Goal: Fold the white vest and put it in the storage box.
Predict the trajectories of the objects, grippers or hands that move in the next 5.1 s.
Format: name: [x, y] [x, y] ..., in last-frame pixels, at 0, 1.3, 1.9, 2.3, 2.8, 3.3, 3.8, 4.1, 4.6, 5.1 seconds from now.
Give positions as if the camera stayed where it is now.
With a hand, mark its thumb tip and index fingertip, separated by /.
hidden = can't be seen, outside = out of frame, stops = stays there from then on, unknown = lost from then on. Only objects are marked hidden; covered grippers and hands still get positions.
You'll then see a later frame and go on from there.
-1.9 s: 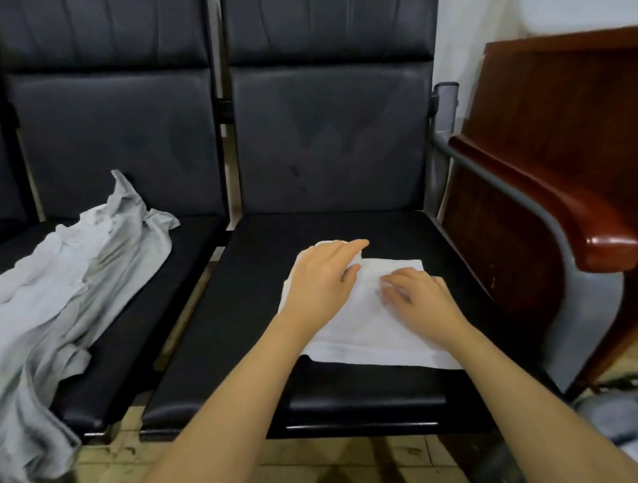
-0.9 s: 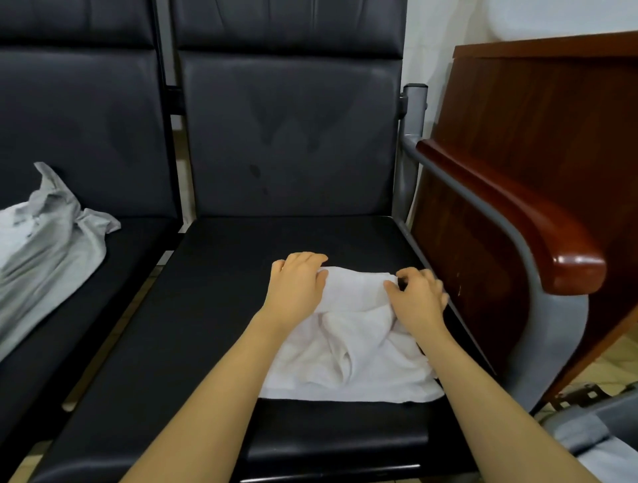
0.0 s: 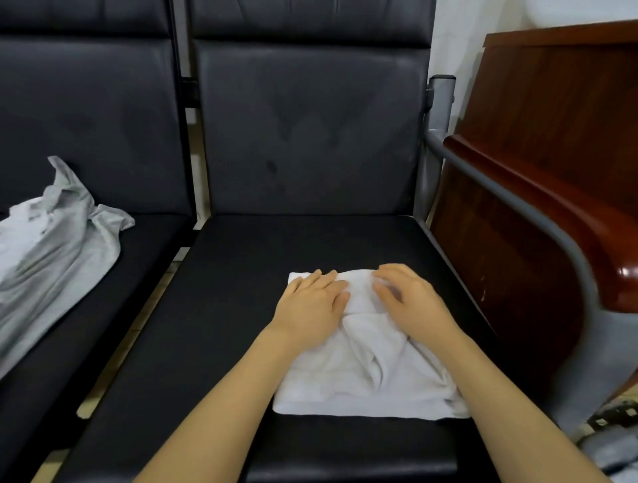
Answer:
white vest: [364, 349] [352, 324] [351, 318] [352, 317] [350, 314] [350, 314] [353, 315] [350, 315] [363, 320] [363, 322]
left hand: [343, 289]/[347, 274] [342, 378]/[343, 348] [335, 375]/[346, 354] [349, 372]/[348, 353] [404, 350]/[407, 336] [408, 360]/[409, 354] [410, 365]/[406, 360] [402, 395]/[403, 372] [361, 317]/[365, 302] [383, 332]/[382, 293]
right hand: [376, 281]/[371, 270] [384, 313]/[379, 311] [374, 363]/[372, 323] [404, 355]/[397, 337] [431, 347]/[428, 347] [444, 352]/[441, 354] [464, 341]/[468, 348] [448, 384]/[433, 363] [432, 313]/[429, 315] [434, 287]/[433, 288]

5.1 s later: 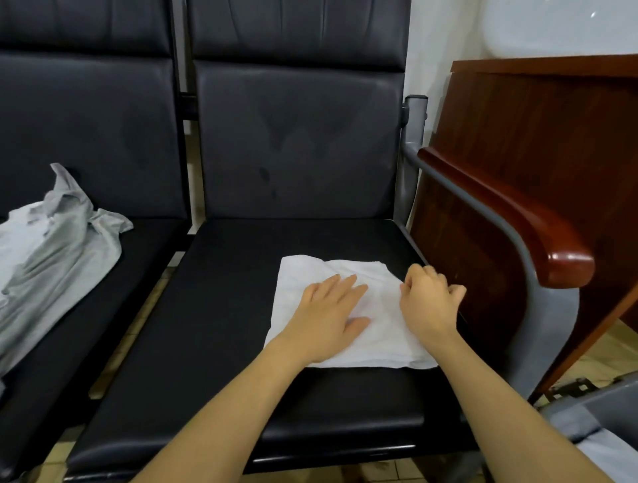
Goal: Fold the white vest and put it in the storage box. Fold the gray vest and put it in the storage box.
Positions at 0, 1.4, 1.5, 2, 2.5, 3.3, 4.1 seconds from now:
white vest: [349, 314] [358, 307] [374, 304] [565, 322] outside outside outside
left hand: [366, 315]/[365, 283] [303, 277]/[306, 247] [317, 271]/[320, 239] [559, 284]/[566, 246] outside outside [610, 341]/[604, 299]
right hand: [410, 278]/[409, 279] [400, 291]/[386, 268] [424, 290]/[412, 261] outside outside outside outside

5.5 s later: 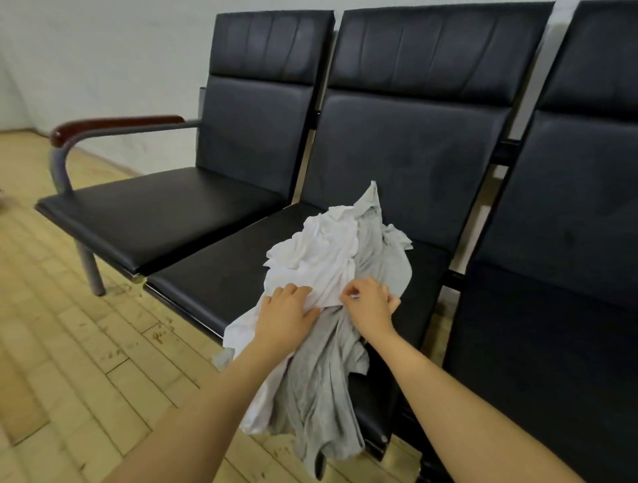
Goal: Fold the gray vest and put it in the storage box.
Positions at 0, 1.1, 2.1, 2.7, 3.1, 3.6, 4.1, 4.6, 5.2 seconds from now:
gray vest: [334, 344] [399, 352] [488, 374] [433, 367] [405, 339] [401, 328] [406, 309] [398, 288] [410, 266]
left hand: [317, 302]/[309, 283] [408, 352]/[391, 345] [504, 292]/[496, 296] [415, 323]/[410, 299] [377, 289]/[374, 268] [370, 279]/[369, 256] [400, 245]/[400, 220] [358, 208]/[358, 198] [400, 169]/[408, 169]
right hand: [345, 292]/[344, 295] [484, 327]/[468, 314] outside/[637, 350] [471, 325]/[478, 312] [419, 297]/[434, 288] [424, 278]/[421, 272] [427, 222]/[420, 223] [433, 206]/[427, 214] [458, 168]/[443, 174]

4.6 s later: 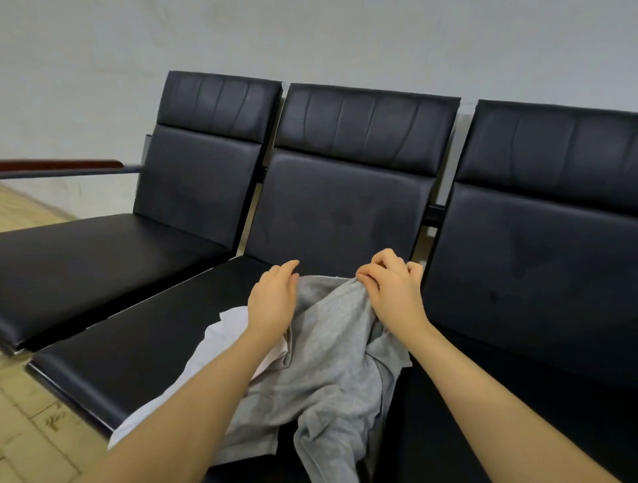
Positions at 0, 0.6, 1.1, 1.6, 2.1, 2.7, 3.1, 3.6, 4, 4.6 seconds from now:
gray vest: [334, 359] [342, 338] [393, 296] [631, 442] outside [543, 479] outside outside outside outside
left hand: [293, 271]/[295, 260] [330, 237]/[338, 237] [429, 146]/[426, 146] outside outside outside/[530, 448] outside/[540, 482] [530, 460]/[535, 443] [553, 441]/[555, 420] [515, 388]/[507, 367]
right hand: [365, 272]/[360, 279] [385, 238]/[372, 244] [506, 161]/[491, 158] outside outside/[600, 480] outside/[574, 474] outside/[577, 478] outside outside outside

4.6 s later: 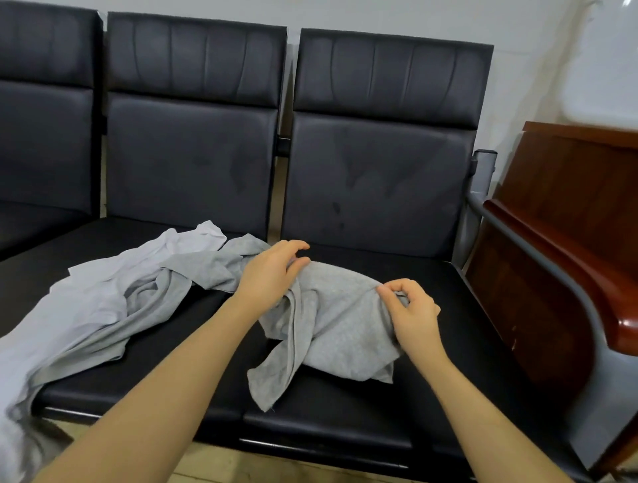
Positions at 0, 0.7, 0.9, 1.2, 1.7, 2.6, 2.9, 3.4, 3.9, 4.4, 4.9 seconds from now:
gray vest: [329, 324] [327, 334] [327, 331] [329, 332] [349, 340] [352, 343] [367, 343] [375, 343] [368, 340] [360, 341] [361, 344]
left hand: [305, 256]/[306, 245] [275, 296]/[280, 281] [280, 295]/[282, 277] [304, 305]/[306, 286] [306, 310]/[311, 311] [317, 296]/[326, 292] [344, 299]/[351, 298] [361, 303]/[373, 290] [427, 367]/[428, 353] [428, 353]/[424, 359] [378, 364]/[375, 353]
right hand: [380, 285]/[379, 292] [278, 321]/[305, 314] [305, 305]/[308, 308] [345, 297]/[343, 300] [381, 305]/[383, 310] [418, 311]/[411, 302] [445, 328]/[442, 319] [477, 325]/[470, 326] [490, 349]/[476, 348] [458, 389]/[459, 377] [440, 368]/[435, 367]

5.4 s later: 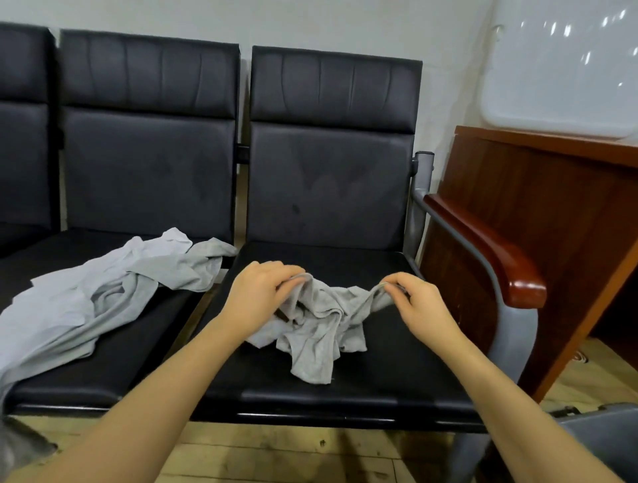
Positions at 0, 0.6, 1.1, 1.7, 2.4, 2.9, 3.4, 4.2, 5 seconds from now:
gray vest: [319, 319] [314, 249] [332, 226] [321, 261] [318, 273] [314, 270] [315, 271] [338, 230] [323, 330]
left hand: [306, 274]/[305, 276] [284, 90]/[287, 94] [272, 63]/[285, 62] [257, 145]/[256, 147] [253, 188]/[241, 186] [234, 174]/[234, 183] [222, 164]/[229, 156] [224, 17]/[220, 23] [247, 216]/[242, 223]
right hand: [385, 285]/[376, 284] [418, 93]/[408, 99] [449, 70]/[425, 78] [420, 162]/[417, 166] [390, 212]/[398, 196] [391, 219]/[386, 199] [405, 201]/[403, 204] [561, 14]/[535, 37] [414, 213]/[411, 222]

